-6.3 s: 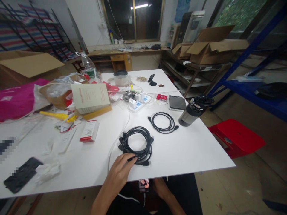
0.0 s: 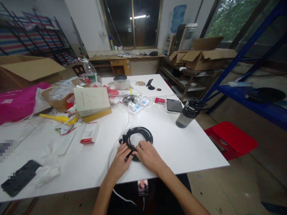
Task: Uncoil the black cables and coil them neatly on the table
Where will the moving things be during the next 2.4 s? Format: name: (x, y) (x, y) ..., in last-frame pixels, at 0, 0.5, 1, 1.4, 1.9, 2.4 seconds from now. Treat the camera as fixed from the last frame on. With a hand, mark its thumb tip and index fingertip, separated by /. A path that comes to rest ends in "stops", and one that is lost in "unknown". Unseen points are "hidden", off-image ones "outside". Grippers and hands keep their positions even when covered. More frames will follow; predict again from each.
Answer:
black cable: (139, 141) (143, 149) (146, 153) (147, 148) (149, 149) (152, 138)
black cable: hidden (142, 151) (145, 155) (147, 151) (149, 150) (152, 139)
left hand: (133, 154)/(137, 150) (136, 168)/(134, 150) (141, 171)/(139, 160) (146, 170)/(143, 148) (143, 166)/(135, 142) (148, 153)/(143, 134)
right hand: (133, 153)/(136, 150) (137, 175)/(143, 161) (149, 175)/(151, 167) (154, 168)/(155, 153) (154, 166)/(156, 148) (163, 153)/(166, 138)

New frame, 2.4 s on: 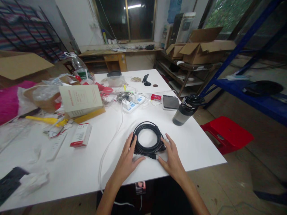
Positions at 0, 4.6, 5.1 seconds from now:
black cable: (147, 139) (150, 126) (151, 122)
black cable: (147, 140) (149, 127) hidden
right hand: (159, 154)/(162, 139) (143, 140)/(146, 135) (145, 134)/(148, 131)

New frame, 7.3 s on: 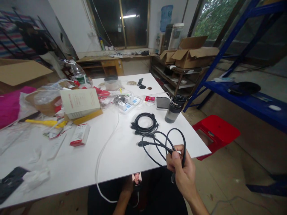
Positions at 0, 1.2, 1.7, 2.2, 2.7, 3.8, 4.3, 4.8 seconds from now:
black cable: (164, 147) (139, 166) (146, 166) (127, 166) (130, 157) (127, 148) stops
black cable: (145, 124) (145, 124) (145, 124) (145, 124) (145, 124) (145, 124) (145, 122) (146, 117)
left hand: (140, 178)/(138, 175) (76, 169)/(91, 161) (75, 174)/(92, 161) (119, 161)/(128, 153) (117, 152)/(122, 159) (125, 161)/(126, 157) (121, 161)/(122, 155) (121, 162)/(122, 156)
right hand: (173, 153)/(172, 157) (197, 152)/(193, 158) (218, 156)/(209, 153) (134, 188)/(125, 172) (134, 176)/(129, 171) (140, 132)/(141, 124) (140, 129)/(141, 128) (142, 119)/(146, 119)

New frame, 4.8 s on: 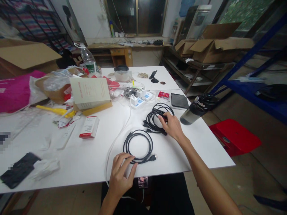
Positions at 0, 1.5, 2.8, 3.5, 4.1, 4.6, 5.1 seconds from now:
black cable: (161, 115) (199, 108) (202, 167) (157, 174) (140, 152) (137, 148) (140, 147)
left hand: (133, 164)/(136, 158) (133, 165)/(136, 160) (90, 185)/(87, 161) (142, 154)/(152, 153) (133, 145)/(132, 152) (129, 146)/(118, 136) (124, 148)/(120, 138)
right hand: (158, 118)/(161, 117) (221, 99)/(201, 110) outside/(278, 194) outside/(153, 208) (140, 172)/(142, 171) (134, 178)/(139, 160) (155, 130)/(157, 122)

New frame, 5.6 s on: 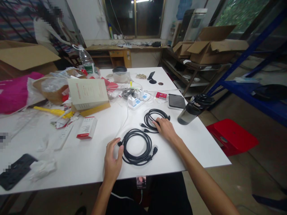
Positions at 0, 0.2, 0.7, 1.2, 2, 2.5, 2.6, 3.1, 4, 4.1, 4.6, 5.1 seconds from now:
black cable: (156, 119) (158, 115) (216, 100) (217, 143) (211, 163) (178, 164) (180, 177) (163, 179) (137, 149) (136, 144) (136, 145) (137, 142)
left hand: (121, 147)/(121, 140) (121, 146)/(120, 140) (132, 157)/(131, 149) (172, 191)/(177, 182) outside (73, 193)/(74, 186) (73, 192)/(73, 186) (147, 179)/(148, 177) (120, 140)/(124, 138) (124, 139)/(123, 134) (126, 141)/(121, 132) (126, 141)/(120, 131)
right hand: (153, 121)/(156, 124) (162, 109)/(162, 113) (273, 86)/(243, 111) outside/(257, 174) (282, 174)/(248, 178) (282, 181)/(256, 178) outside/(273, 185) (188, 179)/(178, 187) (127, 172)/(132, 160) (127, 168)/(130, 157) (131, 172)/(136, 157) (148, 136)/(149, 127)

